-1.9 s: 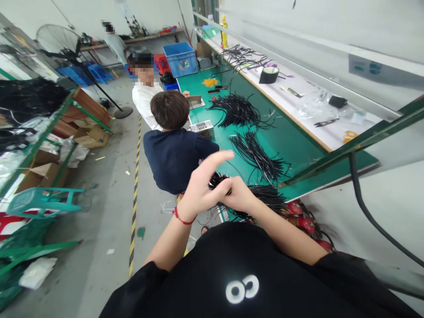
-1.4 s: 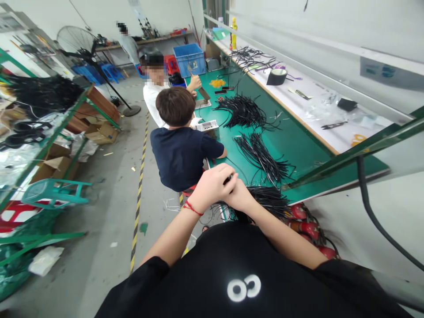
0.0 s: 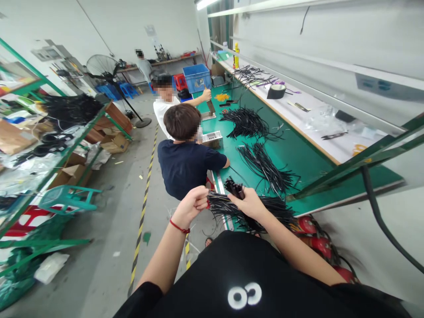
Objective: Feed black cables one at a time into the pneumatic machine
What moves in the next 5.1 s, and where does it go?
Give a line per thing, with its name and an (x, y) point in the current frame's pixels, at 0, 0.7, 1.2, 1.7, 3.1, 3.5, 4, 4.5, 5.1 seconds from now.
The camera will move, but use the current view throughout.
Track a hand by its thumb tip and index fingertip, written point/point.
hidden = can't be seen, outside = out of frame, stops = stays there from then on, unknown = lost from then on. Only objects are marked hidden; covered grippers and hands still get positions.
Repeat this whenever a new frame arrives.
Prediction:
banded bundle of black cables: (237, 194) (240, 202) (224, 204) (222, 197) (229, 197) (221, 198) (219, 202) (212, 204) (204, 206)
yellow rubber band: hidden (226, 186) (228, 201) (225, 196) hidden hidden hidden hidden hidden
left hand: (212, 190)/(198, 197) (216, 197)/(218, 182) (236, 214)/(237, 188) (219, 181)/(220, 169) (235, 184)/(242, 183) (226, 175)/(225, 178) (237, 197)/(232, 207) (225, 189)/(222, 202) (209, 188)/(206, 201)
right hand: (228, 196)/(236, 203) (226, 201)/(226, 198) (218, 210)/(212, 203) (215, 206)/(212, 200) (220, 210)/(229, 215) (212, 216)/(218, 214) unknown

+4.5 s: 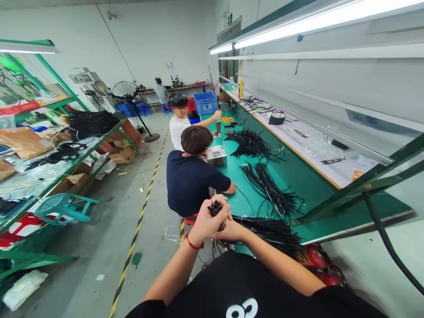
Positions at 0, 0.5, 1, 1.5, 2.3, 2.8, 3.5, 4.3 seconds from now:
banded bundle of black cables: (218, 217) (209, 220) (207, 210) (205, 209) (202, 203) (203, 231) (230, 242) (242, 248)
yellow rubber band: hidden hidden hidden hidden (215, 212) (207, 232) (221, 239) (234, 245)
left hand: (232, 203)/(228, 217) (217, 201)/(213, 215) (210, 192)/(209, 203) (208, 181)/(204, 196) (169, 163)/(168, 175) (155, 195)/(155, 210) (227, 254)/(230, 238) (235, 250)/(232, 245)

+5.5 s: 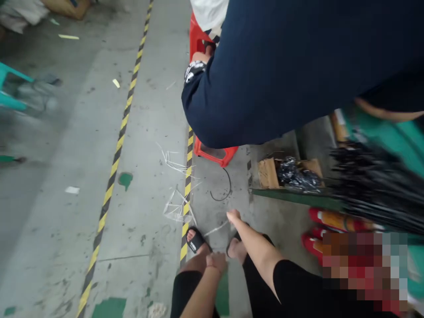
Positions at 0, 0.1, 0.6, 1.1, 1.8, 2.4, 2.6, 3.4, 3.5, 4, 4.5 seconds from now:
banded bundle of black cables: (397, 199) (397, 199) (397, 199) (397, 199) (397, 199) (401, 207) outside hidden hidden hidden hidden
banded bundle of black cables: (394, 172) (394, 172) (394, 172) (394, 172) (405, 196) (387, 190) outside hidden hidden hidden hidden
single black cable: (229, 193) (229, 193) (241, 206) (317, 289) outside hidden hidden hidden hidden hidden hidden
left hand: (235, 264)/(231, 256) (234, 254)/(232, 248) (224, 236)/(225, 233) (313, 230)/(282, 263) outside/(404, 156) (398, 210)/(383, 191) outside unknown

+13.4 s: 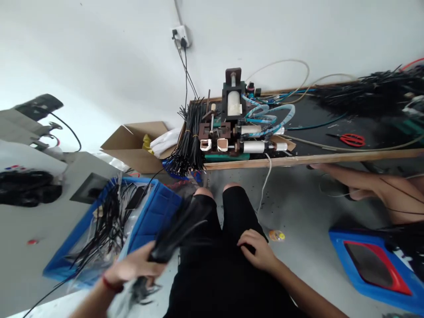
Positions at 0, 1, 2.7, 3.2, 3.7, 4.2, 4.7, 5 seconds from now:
loose bunch of black cables: (166, 246) (244, 211) (201, 197) (208, 187) (205, 155) (211, 154) (219, 162) (222, 163)
left hand: (180, 270)/(168, 270) (261, 224)/(251, 224) (221, 203)/(228, 208) (231, 188)/(229, 177) (231, 157)/(228, 151) (236, 159)/(237, 168) (239, 169)/(238, 163) (237, 169)/(238, 169)
right hand: (240, 245)/(237, 246) (240, 222)/(227, 195) (226, 171)/(217, 166) (236, 167)/(224, 159) (241, 129)/(227, 137) (260, 137)/(246, 136) (253, 145)/(243, 151) (242, 146)/(239, 148)

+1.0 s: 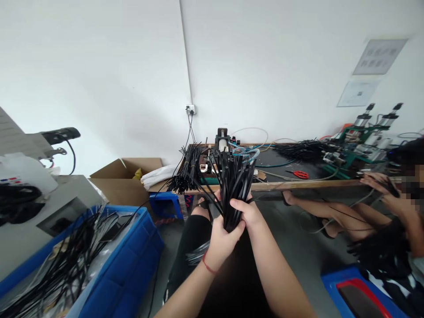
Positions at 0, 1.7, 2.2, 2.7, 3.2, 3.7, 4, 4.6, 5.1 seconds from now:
loose bunch of black cables: (232, 205) (200, 201) (205, 194) (205, 170) (210, 169) (214, 177) (216, 177) (221, 181) (221, 184)
left hand: (245, 220)/(237, 223) (215, 204)/(220, 214) (222, 195)/(220, 192) (223, 172)/(220, 172) (226, 172)/(227, 181) (228, 178)/(227, 179) (226, 180)/(227, 185) (231, 186)/(229, 184) (232, 187)/(230, 186)
right hand: (229, 199)/(220, 193) (220, 176)/(213, 178) (226, 173)/(218, 172) (228, 152)/(221, 159) (239, 158)/(231, 160) (236, 164)/(230, 170) (229, 164)/(227, 168) (229, 165)/(225, 174) (235, 163)/(232, 156)

